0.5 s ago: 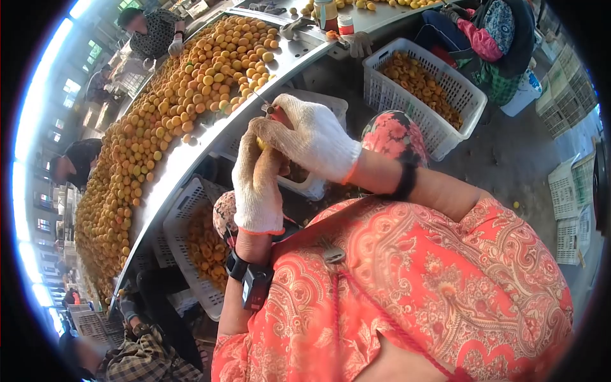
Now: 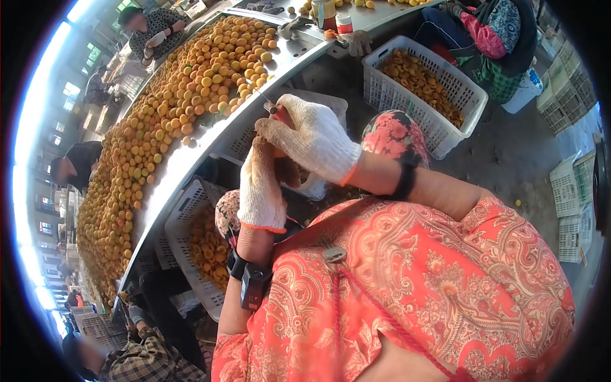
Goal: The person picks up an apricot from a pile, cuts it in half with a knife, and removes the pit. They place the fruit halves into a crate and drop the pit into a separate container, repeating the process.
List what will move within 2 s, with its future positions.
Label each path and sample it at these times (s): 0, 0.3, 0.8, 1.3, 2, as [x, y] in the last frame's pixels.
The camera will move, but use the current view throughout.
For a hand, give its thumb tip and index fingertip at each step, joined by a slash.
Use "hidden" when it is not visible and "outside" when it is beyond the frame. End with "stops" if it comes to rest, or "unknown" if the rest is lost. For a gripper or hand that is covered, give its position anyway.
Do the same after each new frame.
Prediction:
small knife with red handle: [274, 110] [273, 110] [266, 110] [238, 115] [252, 141]
yellow apricot: [275, 149] [274, 149] [270, 149] [266, 155] [260, 163]
left hand: [256, 135]/[284, 143] [257, 134]/[288, 141] [243, 131]/[272, 132] [231, 126]/[256, 119] [246, 141]/[262, 161]
right hand: [259, 129]/[278, 118] [260, 130]/[281, 121] [252, 125]/[271, 119] [238, 127]/[248, 123] [251, 145]/[254, 139]

